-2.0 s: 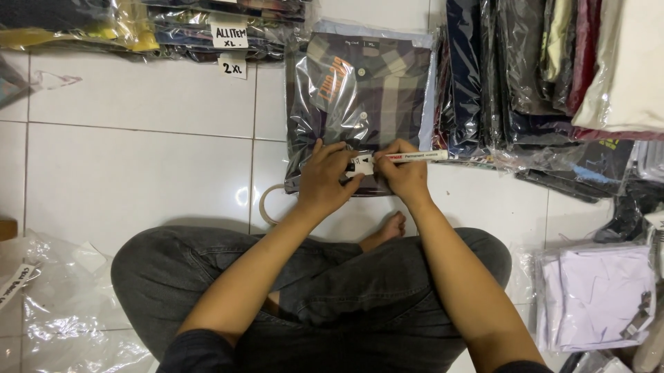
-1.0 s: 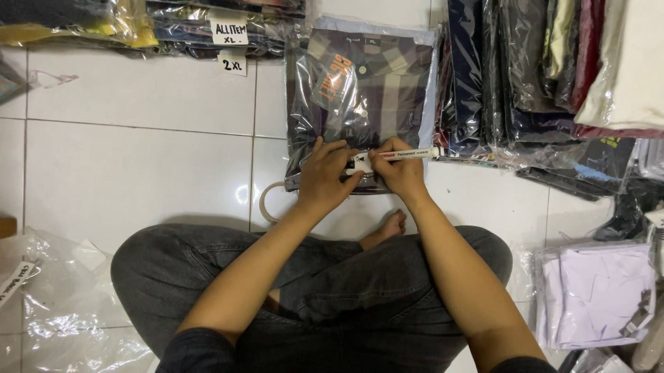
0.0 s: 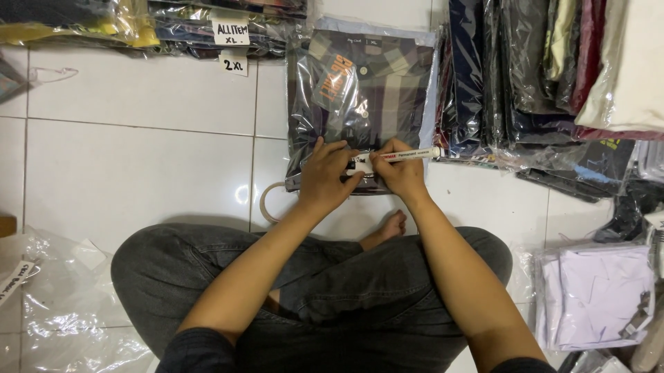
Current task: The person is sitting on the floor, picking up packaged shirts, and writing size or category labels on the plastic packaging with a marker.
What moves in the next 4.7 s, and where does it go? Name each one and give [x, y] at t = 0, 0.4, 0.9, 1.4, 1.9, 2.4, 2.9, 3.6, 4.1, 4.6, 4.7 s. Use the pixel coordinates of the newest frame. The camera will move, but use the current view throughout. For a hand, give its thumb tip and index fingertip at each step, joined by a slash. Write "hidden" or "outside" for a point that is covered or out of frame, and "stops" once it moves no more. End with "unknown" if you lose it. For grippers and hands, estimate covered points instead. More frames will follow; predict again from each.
white permanent marker: [400, 155] [405, 154] [405, 154] [404, 153] [404, 153] [406, 153] [396, 154] [424, 147] [426, 146] [426, 146] [417, 158]
right hand: [371, 158]/[379, 161] [374, 156]/[379, 159] [372, 159]/[379, 160] [371, 158]/[379, 161] [374, 158]/[380, 159] [374, 158]/[380, 162] [368, 156]/[372, 159] [393, 141]/[397, 145] [398, 138]/[403, 142] [410, 129]/[405, 124] [404, 133]/[396, 125]

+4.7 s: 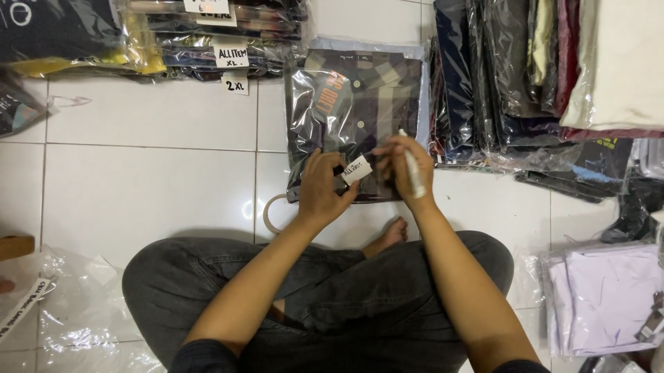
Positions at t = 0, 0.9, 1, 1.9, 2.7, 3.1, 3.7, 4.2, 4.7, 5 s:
white permanent marker: [411, 166] [427, 198] [426, 198] [417, 179] [415, 183] [415, 191] stops
small white paper label with thin lettering: [356, 171] [381, 209] stops
left hand: [357, 181]/[343, 167] [345, 179]/[346, 174] [318, 171]/[321, 164] [168, 217]/[171, 212] [102, 244]/[91, 245] [94, 253]/[88, 249] [94, 254]/[91, 261] [101, 230]/[85, 227] [101, 231]/[81, 227] [104, 230]/[93, 223]
right hand: [397, 143]/[390, 135] [413, 190]/[402, 164] [418, 196]/[399, 161] [398, 163]/[406, 155] [394, 164]/[394, 168] [393, 177]/[394, 169] stops

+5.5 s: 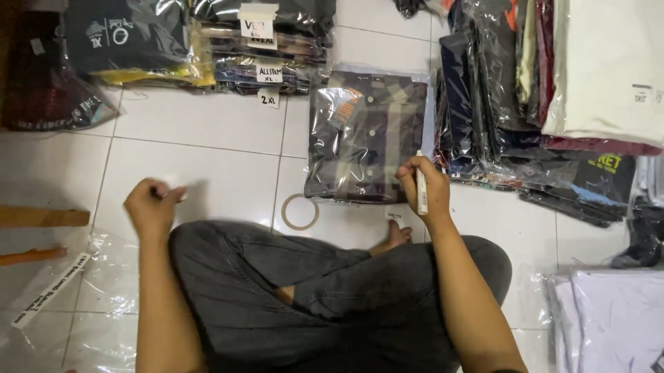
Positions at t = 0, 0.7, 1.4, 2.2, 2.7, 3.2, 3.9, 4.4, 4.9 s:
white permanent marker: [421, 184] [402, 186] [399, 183] [416, 169] [409, 169] [401, 165] [407, 163] stops
small white paper label with bold lettering: [181, 195] [373, 183] [373, 178] [373, 169] stops
left hand: [184, 191]/[166, 194] [368, 184]/[354, 180] [368, 188]/[353, 188] [372, 179]/[358, 175] [370, 178]/[355, 170] [370, 181]/[354, 171] [370, 181]/[352, 176] stops
right hand: [398, 168]/[403, 168] [377, 183]/[389, 177] [376, 181]/[387, 170] [391, 171]/[394, 165] [385, 172]/[388, 170] [376, 166]/[380, 167] [383, 168]/[387, 171] stops

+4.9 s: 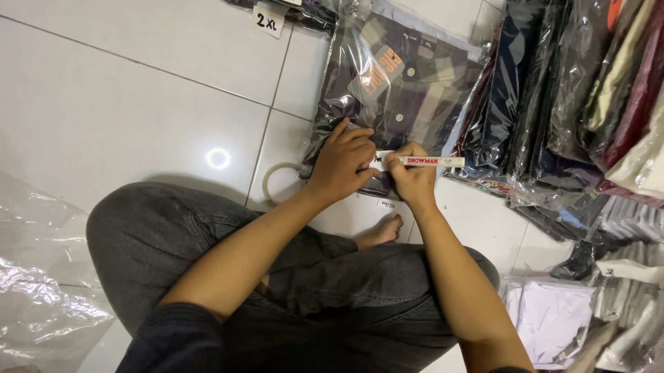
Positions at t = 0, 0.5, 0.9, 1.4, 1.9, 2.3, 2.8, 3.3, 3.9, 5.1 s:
white permanent marker: [421, 162] [442, 164] [426, 162] [420, 161] [422, 162] [433, 167] [422, 163] [423, 164] [438, 167] [424, 166]
right hand: [390, 159]/[395, 161] [408, 157]/[414, 163] [396, 158]/[400, 162] [387, 159]/[394, 162] [387, 163]/[394, 165] [401, 162]/[407, 166] [390, 160]/[396, 162] [390, 164]/[398, 167] [405, 162]/[411, 167] [391, 164]/[396, 168]

